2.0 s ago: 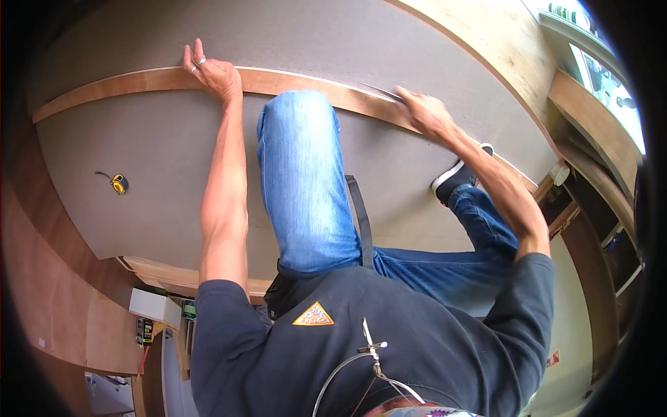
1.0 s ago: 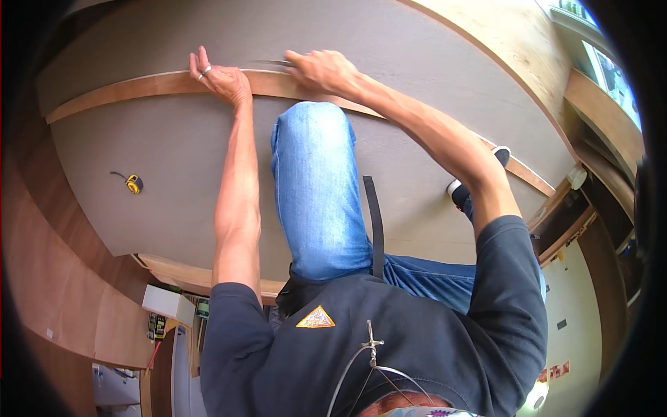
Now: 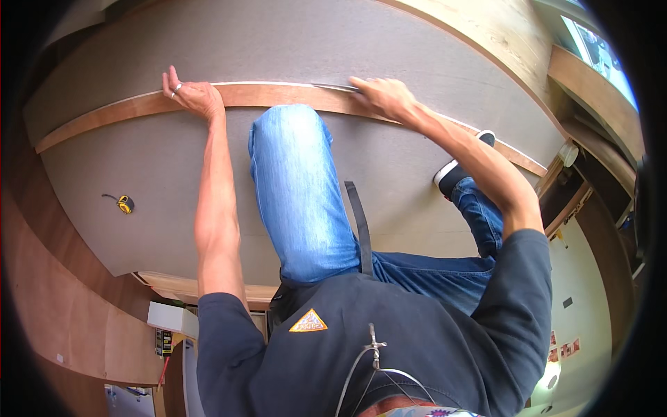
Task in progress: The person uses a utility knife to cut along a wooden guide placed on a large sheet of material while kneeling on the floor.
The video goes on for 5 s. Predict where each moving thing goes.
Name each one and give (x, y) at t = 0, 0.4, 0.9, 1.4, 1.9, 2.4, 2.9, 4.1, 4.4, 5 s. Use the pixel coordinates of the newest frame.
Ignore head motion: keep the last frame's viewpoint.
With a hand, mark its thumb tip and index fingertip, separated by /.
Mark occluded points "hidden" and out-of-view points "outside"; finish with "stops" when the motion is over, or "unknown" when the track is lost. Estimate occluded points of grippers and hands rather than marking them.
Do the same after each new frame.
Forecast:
utility knife: (346, 89) (382, 30) (365, 1) outside outside (388, 134) (383, 125) (380, 96) (305, 81) (431, 114)
left hand: (188, 85)/(175, 65) (184, 84)/(174, 67) (184, 84)/(176, 66) (186, 84)/(175, 66) (185, 86)/(176, 74) (174, 97)/(173, 80) (173, 94)/(168, 77) (240, 79)/(232, 70) (228, 80)/(218, 71) (211, 81)/(201, 71)
right hand: (358, 95)/(357, 86) (382, 36)/(382, 28) (365, 8)/outside (358, 9)/outside (368, 22)/(372, 17) (394, 143)/(396, 128) (388, 134)/(389, 128) (378, 108)/(384, 97) (315, 84)/(317, 77) (437, 119)/(435, 110)

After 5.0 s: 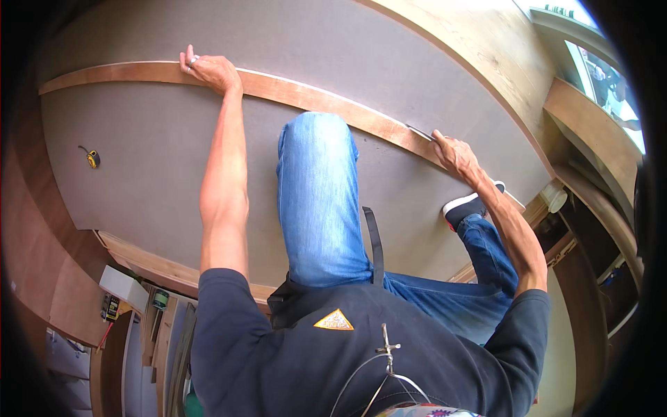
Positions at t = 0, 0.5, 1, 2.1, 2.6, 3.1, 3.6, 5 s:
utility knife: (427, 137) (341, 92) (319, 85) (367, 134) (376, 105) (270, 69) (409, 119) (393, 93)
left hand: (200, 58)/(194, 46) (201, 55)/(194, 45) (202, 56)/(194, 44) (199, 41)/(199, 36) (201, 54)/(195, 47) stops
right hand: (434, 143)/(433, 133) (356, 100)/(353, 93) (331, 87)/(332, 81) (360, 147)/(375, 139) (367, 116)/(385, 95) (276, 73)/(282, 67) (413, 128)/(415, 122) (394, 103)/(399, 100)

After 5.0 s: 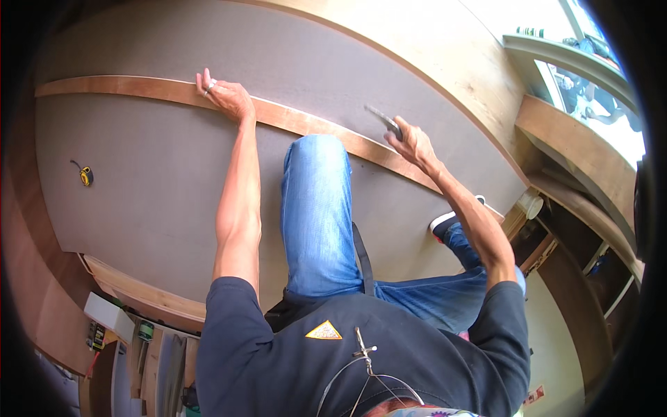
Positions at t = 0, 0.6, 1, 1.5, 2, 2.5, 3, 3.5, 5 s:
utility knife: (389, 123) (315, 28) (315, 20) (317, 25) (378, 50) (409, 162) (402, 167) (397, 167) (434, 173)
left hand: (216, 82)/(208, 70) (219, 85)/(211, 74) (236, 98)/(198, 89) (256, 113)/(200, 92) (249, 108)/(207, 91) (250, 114)/(210, 96) (252, 125)/(209, 106) (251, 122)/(212, 102) (341, 147)/(290, 127)
right hand: (391, 132)/(395, 129) (325, 36)/(316, 27) (315, 31)/(320, 31) (320, 35)/(323, 33) (379, 58)/(382, 52) (404, 175)/(412, 166) (396, 177)/(409, 169) (394, 176)/(404, 169) (442, 176)/(440, 173)

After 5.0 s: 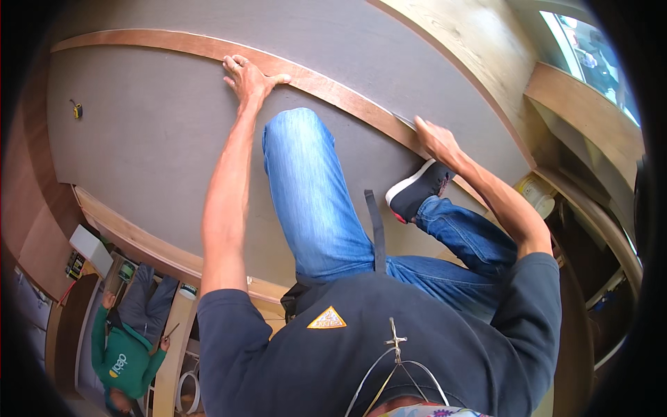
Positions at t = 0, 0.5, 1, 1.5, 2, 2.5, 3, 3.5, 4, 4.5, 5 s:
utility knife: (412, 125) (293, 58) (389, 107) (367, 100) (311, 50) (316, 68) (262, 38) (395, 105) (295, 44) (312, 33) (319, 62)
left hand: (288, 78)/(233, 57) (286, 77)/(231, 56) (285, 73)/(231, 53) (274, 53)/(245, 37) (289, 70)/(239, 44) (285, 72)/(238, 47) (288, 73)/(237, 46) (294, 73)/(243, 46) (300, 69)/(249, 43) (300, 62)/(244, 41) (290, 69)/(238, 45)
right hand: (421, 130)/(421, 126) (304, 62)/(302, 55) (392, 119)/(396, 110) (372, 113)/(377, 101) (320, 62)/(325, 55) (333, 74)/(327, 68) (273, 48)/(276, 40) (405, 112)/(402, 102) (307, 57)/(308, 46) (320, 42)/(321, 33) (332, 69)/(332, 63)

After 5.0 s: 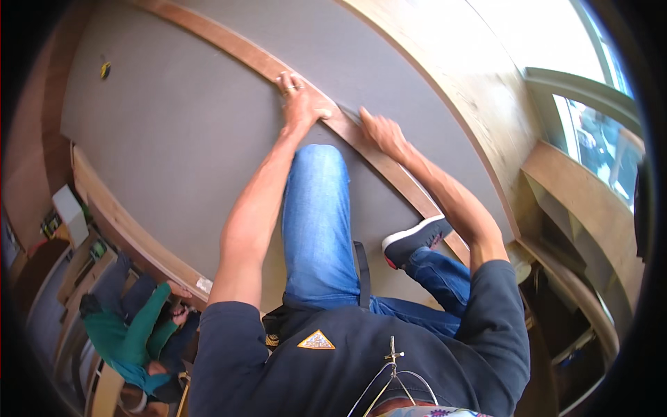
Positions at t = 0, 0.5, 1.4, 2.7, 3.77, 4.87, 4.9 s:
utility knife: (356, 116) (422, 77) (422, 64) (421, 64) (400, 158) (379, 127) (378, 126)
left hand: (329, 115)/(290, 76) (325, 114)/(287, 75) (323, 115)/(284, 77) (324, 115)/(284, 77) (318, 107)/(285, 68) (327, 104)/(293, 66) (327, 103)/(292, 65)
right hand: (366, 125)/(367, 120) (423, 91)/(423, 81) (415, 76)/(423, 76) (412, 79)/(420, 79) (390, 162)/(401, 160) (387, 137)/(390, 134) (384, 135)/(386, 131)

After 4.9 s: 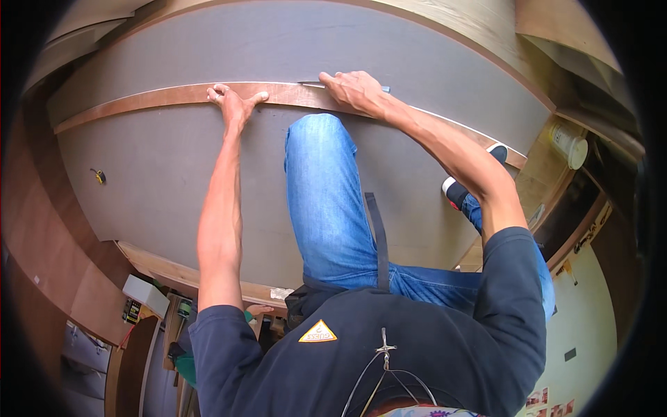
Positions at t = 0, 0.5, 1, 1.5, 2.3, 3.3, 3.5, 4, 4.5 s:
utility knife: (321, 83) (431, 111) (417, 106) (335, 85) (374, 93) (453, 104) (438, 102) (440, 107) (440, 112)
left hand: (266, 94)/(214, 86) (259, 96)/(208, 88) (255, 95)/(204, 88) (252, 94)/(202, 86) (253, 96)/(201, 86) (248, 89)/(204, 82) (247, 92)/(202, 83) (247, 91)/(200, 86) (334, 69)/(318, 56)
right hand: (334, 87)/(333, 82) (440, 114)/(440, 111) (430, 111)/(421, 101) (352, 88)/(350, 86) (389, 98)/(379, 88) (451, 115)/(455, 106) (431, 107)/(438, 101) (430, 112)/(440, 110) (430, 114)/(440, 111)

